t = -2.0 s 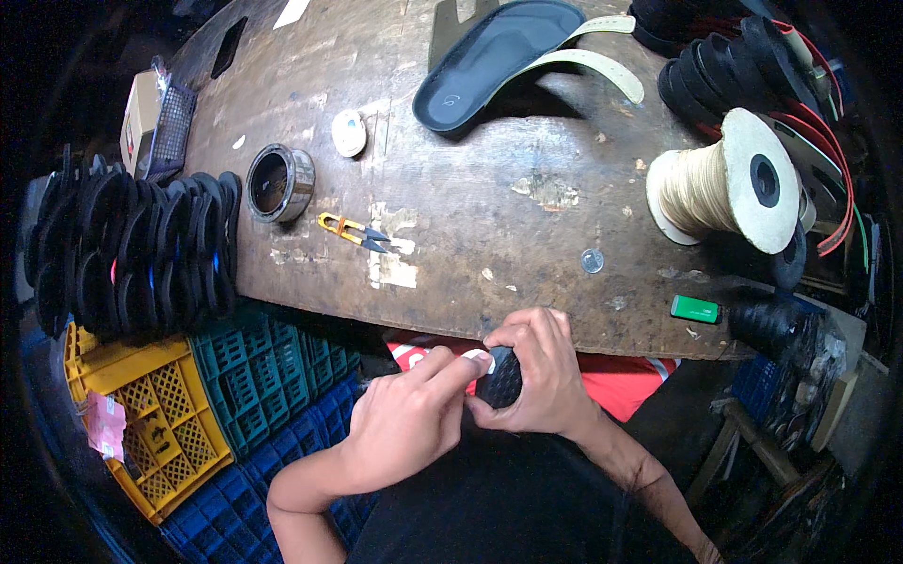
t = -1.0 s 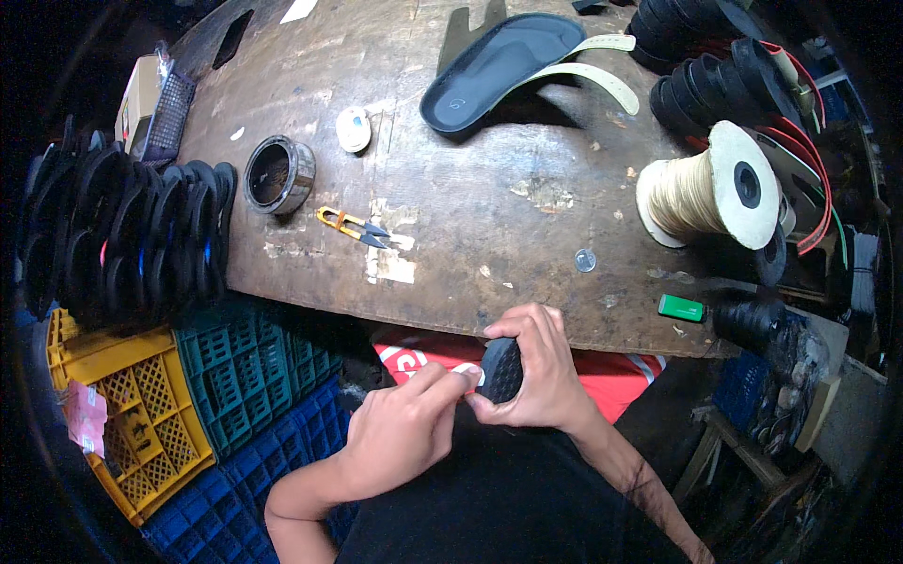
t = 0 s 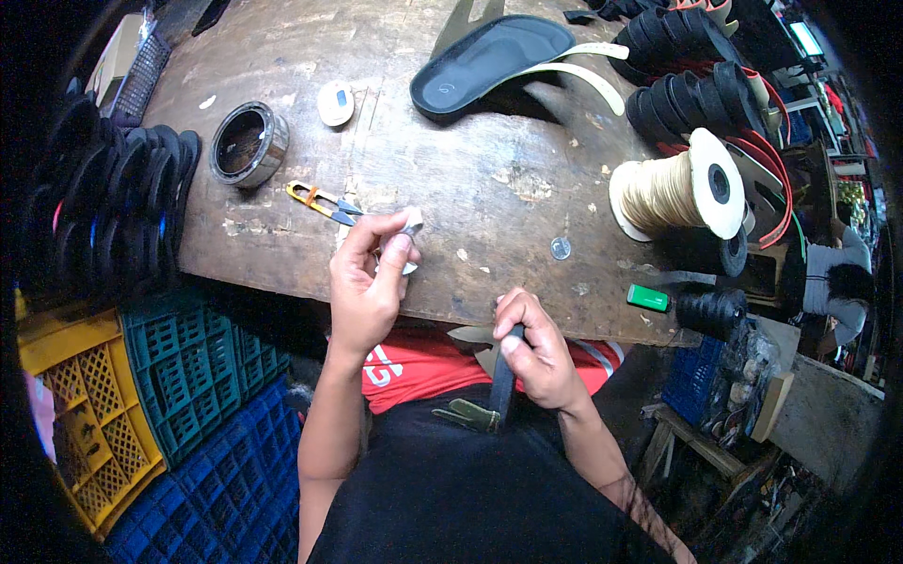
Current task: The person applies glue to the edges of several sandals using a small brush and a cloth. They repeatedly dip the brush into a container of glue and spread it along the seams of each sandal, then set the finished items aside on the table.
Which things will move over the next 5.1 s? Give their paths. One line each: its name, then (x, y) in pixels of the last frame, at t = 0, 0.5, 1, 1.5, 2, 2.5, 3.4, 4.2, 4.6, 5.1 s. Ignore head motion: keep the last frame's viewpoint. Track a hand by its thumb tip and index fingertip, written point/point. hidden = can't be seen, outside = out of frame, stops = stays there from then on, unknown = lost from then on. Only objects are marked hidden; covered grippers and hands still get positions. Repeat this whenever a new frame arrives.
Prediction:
green-strapped sandal with black sole: (501, 378) (504, 376) (510, 374) (511, 371) (530, 364) (522, 298) (510, 300) (468, 238) (458, 209) (484, 215)
white cloth wad with yellow-handled tool: (411, 221) (403, 217) (401, 217) (399, 215) (392, 216) (366, 256) (359, 239) (360, 221) (368, 223) (383, 297)
left hand: (402, 242)/(409, 219) (396, 234)/(403, 210) (395, 233)/(401, 209) (394, 230)/(400, 205) (388, 227)/(390, 205) (364, 273)/(359, 249) (360, 248)/(359, 226) (362, 230)/(359, 208) (371, 230)/(366, 204) (368, 322)/(391, 294)
right hand: (500, 347)/(496, 333) (498, 366)/(503, 339) (526, 309)/(520, 296) (540, 297)/(528, 274) (601, 270)/(554, 313) (650, 229)/(619, 245) (685, 269)/(633, 274) (451, 261)/(493, 187) (433, 229)/(465, 156) (433, 286)/(437, 236)

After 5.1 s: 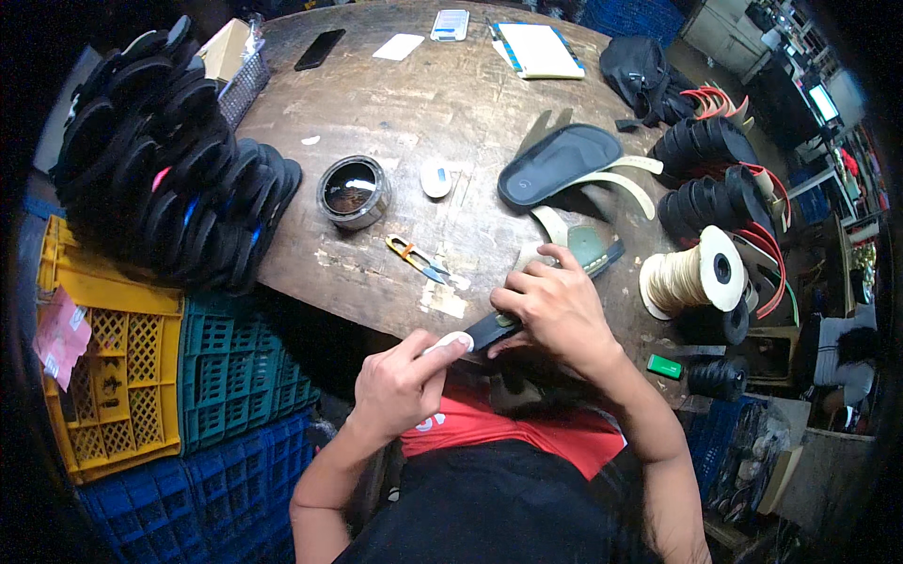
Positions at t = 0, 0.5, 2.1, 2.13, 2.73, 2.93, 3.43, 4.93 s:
white cloth wad with yellow-handled tool: (456, 343) (468, 341) (474, 326) (474, 328) (471, 336) (476, 333) (476, 325) (494, 358)
left hand: (438, 361)/(464, 340) (445, 373)/(480, 336) (445, 361)/(476, 329) (446, 361)/(477, 329) (450, 367)/(479, 335) (451, 364)/(478, 335) (460, 349)/(478, 328) (465, 383)/(493, 358)
right hand: (496, 340)/(504, 301) (500, 313)/(503, 310) (491, 325)/(500, 308) (491, 324)/(499, 309) (493, 336)/(502, 308) (494, 324)/(500, 308) (499, 327)/(509, 317) (505, 353)/(515, 330)

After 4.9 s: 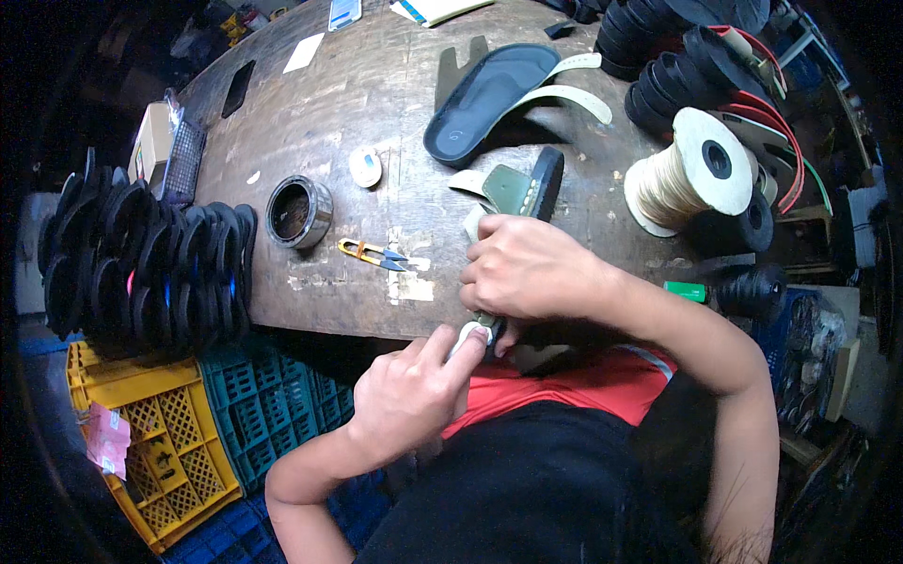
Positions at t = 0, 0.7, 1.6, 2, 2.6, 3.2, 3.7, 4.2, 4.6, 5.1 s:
green-strapped sandal with black sole: (515, 226) (506, 229) (514, 236) (521, 242) (534, 253) (515, 249) (525, 248) (556, 265) (544, 268) (601, 285)
white cloth wad with yellow-handled tool: (476, 334) (465, 331) (472, 330) (436, 308) (408, 245) (390, 242) (383, 248) (379, 244) (373, 245) (371, 248)
left hand: (452, 368)/(473, 335) (435, 360)/(458, 336) (454, 355)/(466, 334) (427, 335)/(434, 318) (408, 251)/(412, 236) (386, 247)/(388, 232) (378, 249)/(379, 235) (376, 251)/(376, 236) (372, 253)/(371, 238) (371, 257)/(369, 242)
right hand: (492, 323)/(497, 296) (486, 320)/(489, 294) (498, 333)/(496, 295) (504, 328)/(497, 292) (499, 326)/(517, 306) (505, 269)/(454, 263) (539, 287)/(485, 280) (567, 303)/(527, 284) (571, 301)/(551, 288) (598, 340)/(589, 327)

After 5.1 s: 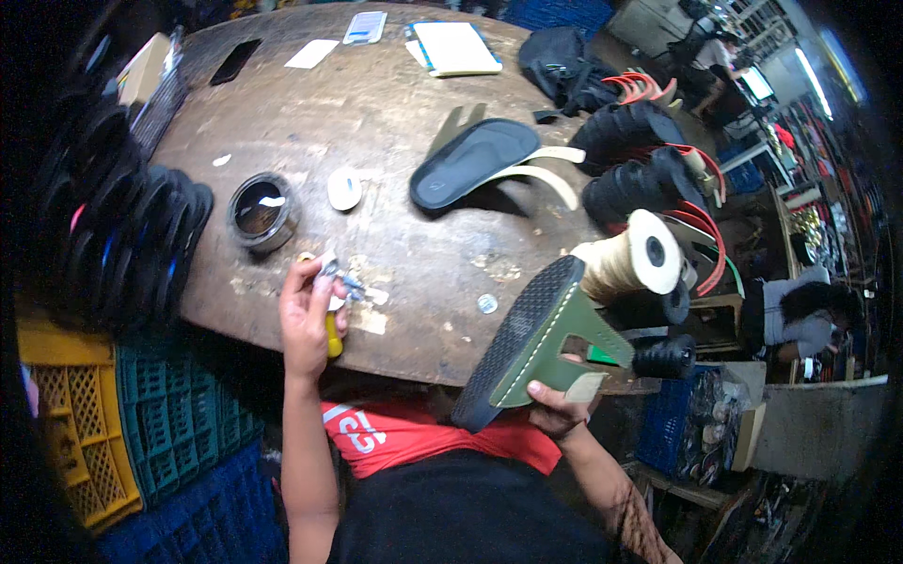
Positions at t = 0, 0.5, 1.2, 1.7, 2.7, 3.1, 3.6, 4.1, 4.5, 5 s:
green-strapped sandal with black sole: (533, 343) (531, 343) (526, 325) stops
white cloth wad with yellow-handled tool: (327, 269) (322, 270) (479, 372) (489, 363) (483, 377) (487, 371) (487, 372) (489, 356) (487, 365) (493, 335)
left hand: (325, 279)/(326, 263) (318, 277)/(320, 264) (465, 399)/(480, 375) (474, 395)/(491, 370) (468, 401)/(493, 377) (475, 399)/(495, 369) (475, 404)/(493, 377) (458, 395)/(484, 365) (468, 396)/(491, 366) (475, 372)/(496, 336)
right hand: (523, 392)/(522, 377) (513, 392)/(513, 386) (513, 363)/(535, 363) (513, 372)/(519, 342) (505, 381)/(514, 355) (508, 377)/(517, 351) stops

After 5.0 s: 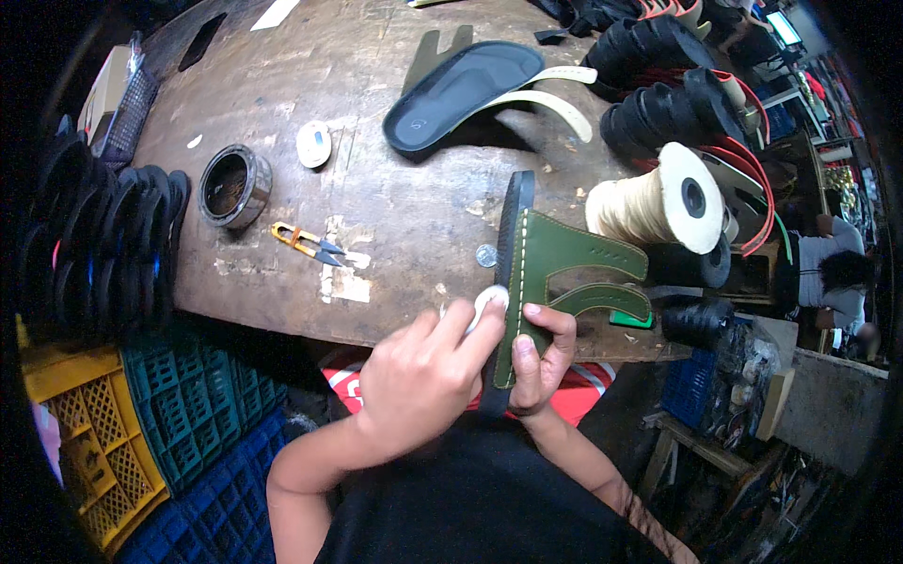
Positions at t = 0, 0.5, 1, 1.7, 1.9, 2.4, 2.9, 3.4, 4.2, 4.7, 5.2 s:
green-strapped sandal with black sole: (531, 282) (527, 282) (525, 282) (532, 282) (532, 282) (535, 281) (534, 291) (495, 350) (524, 245) (532, 260) (523, 260)
white cloth wad with yellow-handled tool: (491, 300) (491, 283) (491, 277) (493, 301) (487, 356) (482, 393) (441, 396) (398, 263) (404, 285) (445, 341) (424, 342)
left hand: (471, 344)/(494, 301) (472, 332)/(493, 288) (475, 319)/(499, 273) (479, 342)/(496, 301) (472, 394)/(492, 358) (469, 429)/(488, 398) (431, 415)/(440, 397) (393, 289)/(395, 268) (401, 307)/(412, 283) (419, 386)/(451, 347) (402, 389)/(433, 342)
right hand: (517, 343)/(529, 311) (516, 343)/(526, 310) (514, 340)/(521, 309) (521, 336)/(531, 303) (523, 338)/(532, 302) (531, 326)/(542, 293) (539, 325)/(546, 286) (517, 404)/(518, 382) (443, 319)/(452, 262) (463, 335)/(474, 305) (454, 337)/(464, 306)

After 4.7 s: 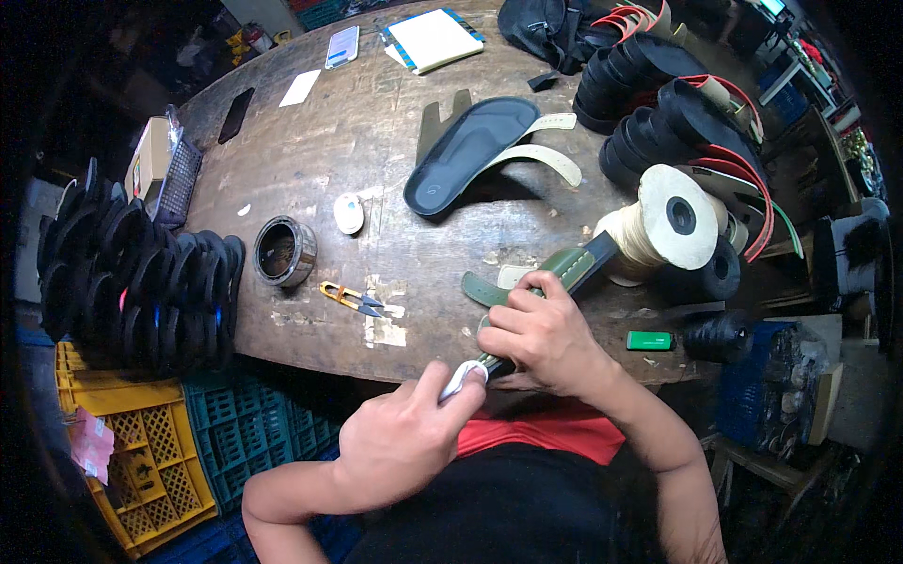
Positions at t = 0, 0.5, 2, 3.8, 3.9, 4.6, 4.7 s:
white cloth wad with yellow-handled tool: (467, 375) (448, 376) (431, 397) (434, 302) (437, 304) (292, 239) (298, 239)
left hand: (446, 414)/(471, 380) (430, 417)/(456, 376) (439, 425)/(436, 399) (435, 304)/(435, 296) (439, 302)/(437, 292) (279, 256)/(278, 249) (282, 253)/(283, 244)
right hand: (487, 370)/(493, 344) (478, 372)/(484, 345) (483, 382)/(490, 347) (497, 375)/(503, 336) (497, 375)/(503, 336) (490, 360)/(502, 328) (489, 359)/(500, 327)

